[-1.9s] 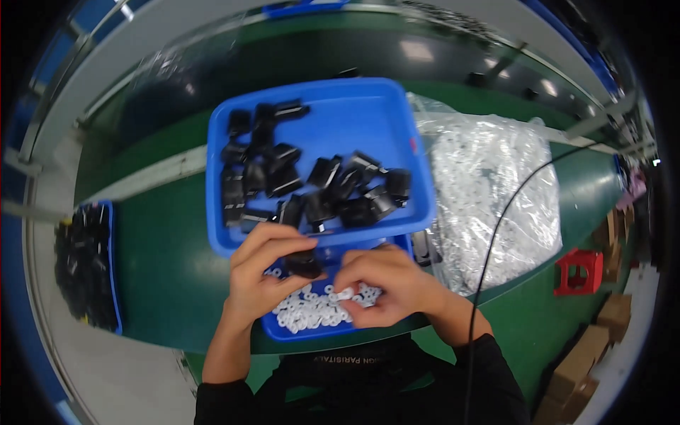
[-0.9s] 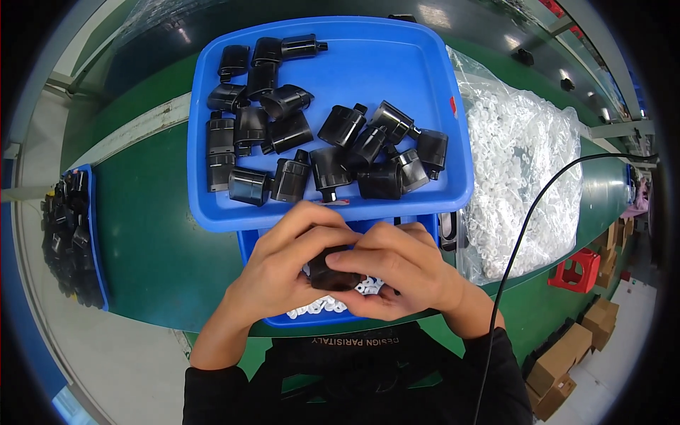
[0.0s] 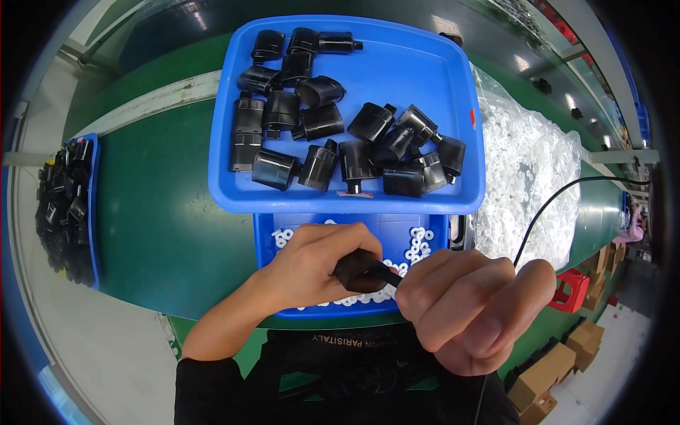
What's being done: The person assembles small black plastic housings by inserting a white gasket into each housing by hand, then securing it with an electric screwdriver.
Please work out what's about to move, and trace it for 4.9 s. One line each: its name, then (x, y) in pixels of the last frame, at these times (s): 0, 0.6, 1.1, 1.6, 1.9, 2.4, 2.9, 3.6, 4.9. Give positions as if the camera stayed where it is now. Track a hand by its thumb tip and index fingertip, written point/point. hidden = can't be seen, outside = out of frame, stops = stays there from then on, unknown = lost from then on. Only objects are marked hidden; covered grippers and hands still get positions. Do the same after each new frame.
black plastic housing: (359, 271) (356, 273) (357, 272) (353, 277) (339, 267) (377, 281) outside hidden hidden
black plastic housing: (337, 42) (337, 42) (337, 42) (337, 42) (337, 42) (337, 42) (337, 42) (328, 36) (363, 275)
thin black screwdriver tool: (391, 277) (390, 281) (390, 284) (371, 284) (412, 294) (442, 227) (402, 231) (405, 228) (452, 229)
left hand: (378, 283)/(374, 256) (372, 285)/(367, 256) (374, 283)/(370, 255) (376, 285)/(368, 256) (367, 272)/(353, 249) (356, 238)/(337, 223) (381, 14)/outside (346, 43)/(327, 19) (346, 301)/(354, 254)
right hand: (469, 329)/(444, 351) (449, 332)/(390, 311) (514, 313)/(528, 164) (448, 323)/(463, 254) (471, 317)/(436, 268) (371, 283)/(372, 276) (338, 253)/(342, 244) (341, 259)/(346, 252) (358, 301)/(386, 255)

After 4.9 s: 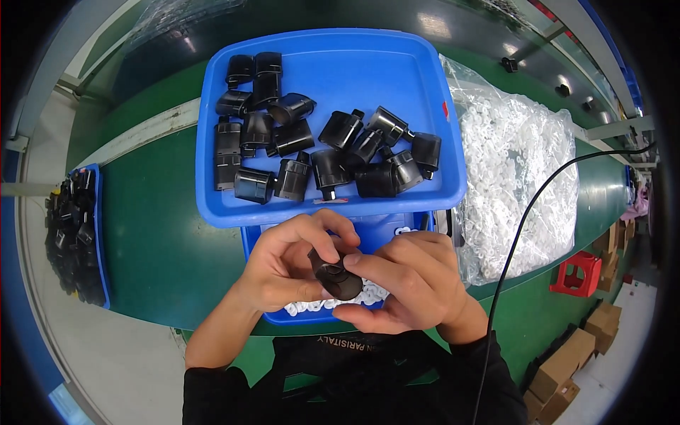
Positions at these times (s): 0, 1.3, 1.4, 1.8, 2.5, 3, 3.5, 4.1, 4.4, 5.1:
black plastic housing: (338, 276) (329, 275) (331, 274) (341, 276) (346, 282) (343, 281) (344, 280) (336, 278) (335, 274) (331, 263)
thin black screwdriver tool: (424, 224) (408, 240) (406, 242) (367, 312) hidden hidden hidden (359, 304) (356, 300) hidden
left hand: (326, 303)/(327, 256) (353, 281)/(352, 254) (355, 278)/(350, 256) (364, 278)/(350, 263) (356, 291)/(348, 265) (356, 290)/(348, 265) (358, 294)/(349, 265) (361, 293)/(345, 267) (362, 287)/(341, 263) (350, 274)/(334, 252)
right hand: (337, 302)/(353, 255) (361, 319)/(358, 262) (422, 324)/(404, 264) (498, 417)/(505, 416) (399, 327)/(357, 338) (418, 324)/(350, 323) (416, 334)/(348, 317) (385, 317)/(323, 289) (383, 306)/(314, 281) (412, 312)/(377, 258)

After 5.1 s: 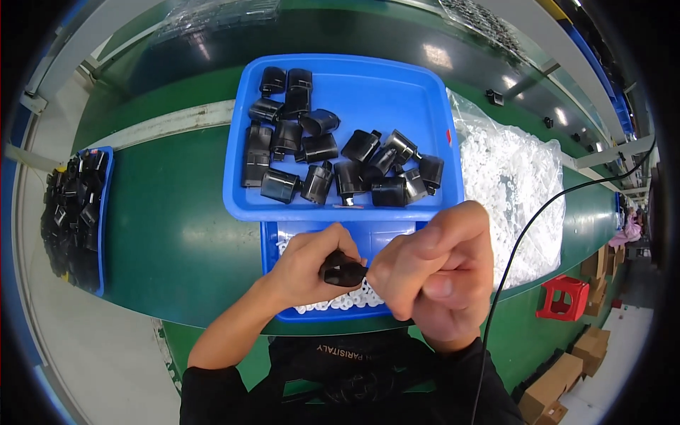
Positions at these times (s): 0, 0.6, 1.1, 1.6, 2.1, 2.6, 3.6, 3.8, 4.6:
black plastic housing: (342, 270) (341, 277) (332, 270) (324, 277) (310, 289) (333, 164) (409, 53) stops
black plastic housing: (320, 121) (320, 121) (320, 121) (320, 121) (320, 121) (320, 121) (320, 121) (320, 121) (355, 131)
thin black screwdriver tool: hidden hidden (364, 301) (373, 292) (453, 277) (401, 256) (390, 246) (391, 245) (419, 232)
black plastic housing: (300, 80) (300, 80) (300, 80) (300, 80) (300, 80) (300, 80) (317, 79) (321, 79) (367, 88)
black plastic housing: (296, 102) (296, 102) (296, 102) (296, 102) (296, 102) (296, 102) (310, 100) (313, 100) (331, 90)
white ring gasket: hidden hidden hidden hidden (293, 270) (307, 170) hidden hidden hidden
left hand: (361, 279)/(349, 258) (363, 284)/(352, 264) (355, 284)/(344, 263) (355, 274)/(345, 255) (337, 282)/(314, 256) (335, 172)/(319, 144) (325, 75)/(308, 55) (324, 114)/(310, 87) (361, 161)/(354, 123)
right hand: (441, 282)/(419, 238) (401, 309)/(377, 270) (382, 303)/(330, 280) (388, 295)/(343, 290) (432, 269)/(432, 260) (342, 277)/(333, 256) (337, 284)/(339, 277) (339, 286)/(341, 278) (352, 274)/(361, 265)

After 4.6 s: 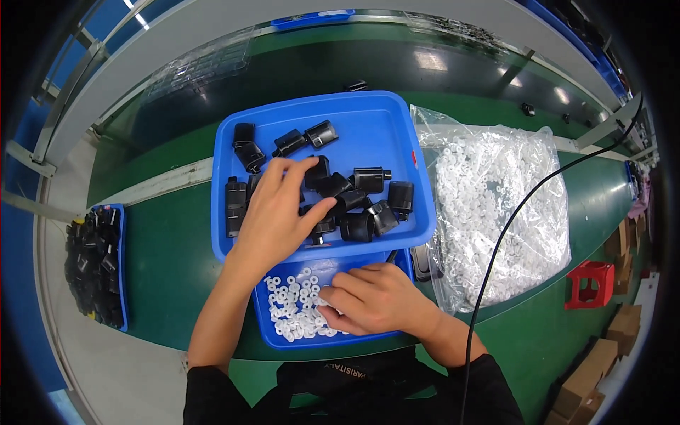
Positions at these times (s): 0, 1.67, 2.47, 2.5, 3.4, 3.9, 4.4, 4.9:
black plastic housing: (317, 172) (341, 302) (337, 301) (339, 302) (334, 308) (345, 312) (345, 311) (340, 309)
thin black screwdriver tool: (390, 258) (418, 244) (411, 248) (413, 249) (369, 264) (340, 309) (344, 316) (348, 324)
left hand: (326, 199)/(314, 165) (322, 322)/(342, 276) (329, 330)/(359, 264) (330, 332)/(360, 265) (345, 326)/(353, 293) (355, 327)/(350, 298) (355, 330)/(351, 298) (352, 326)/(344, 294)
right hand: (329, 303)/(334, 295) (359, 305)/(366, 289) (342, 326)/(354, 297) (341, 323)/(352, 295) (385, 332)/(372, 301) (417, 339)/(422, 310) (374, 334)/(344, 326) (375, 326)/(333, 310)

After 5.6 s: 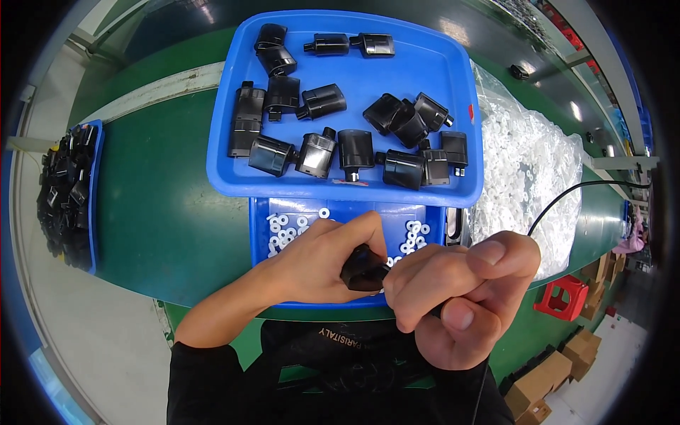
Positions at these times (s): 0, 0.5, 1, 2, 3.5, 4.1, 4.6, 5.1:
black plastic housing: (364, 269) (366, 267) (348, 253) (333, 266) (359, 269) (351, 273) (353, 261) (353, 273)
thin black screwdriver tool: (431, 307) (432, 302) (405, 279) (494, 274) (394, 281) (413, 297) (406, 297) (400, 297)
left hand: (377, 289)/(374, 252) (378, 289)/(374, 251) (363, 272)/(358, 242) (353, 278)/(342, 251) (371, 293)/(370, 257) (369, 293)/(367, 260) (369, 279)/(363, 246) (371, 293)/(367, 259)
right hand: (449, 323)/(484, 243) (444, 302)/(443, 240) (417, 285)/(378, 251) (468, 295)/(450, 266) (514, 367)/(460, 342) (531, 410)/(477, 376) (455, 399)/(426, 368) (466, 395)/(446, 363)

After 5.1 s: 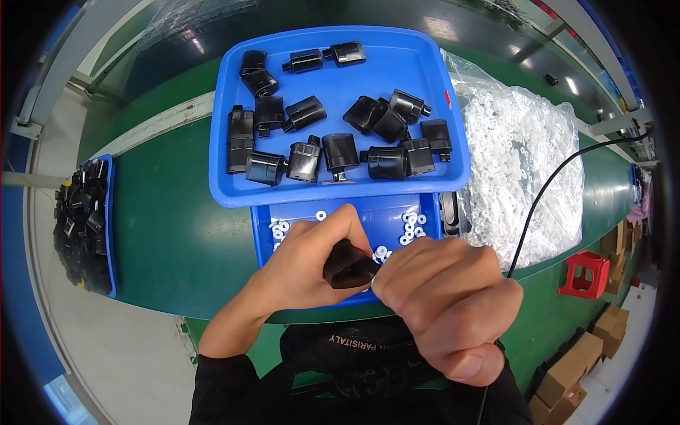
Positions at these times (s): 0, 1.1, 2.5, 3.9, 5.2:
black plastic housing: (350, 266) (319, 275) (273, 144) (230, 150) (266, 82)
thin black screwdriver tool: (374, 271) (456, 229) (416, 218) (420, 209) (419, 209)
left hand: (371, 285)/(360, 250) (344, 268)/(327, 247) (286, 139)/(308, 131) (240, 147)/(253, 137) (276, 84)/(278, 77)
right hand: (451, 368)/(438, 340) (369, 255)/(374, 246) (350, 240)/(348, 232) (344, 233)/(348, 222) (349, 230)/(345, 217)

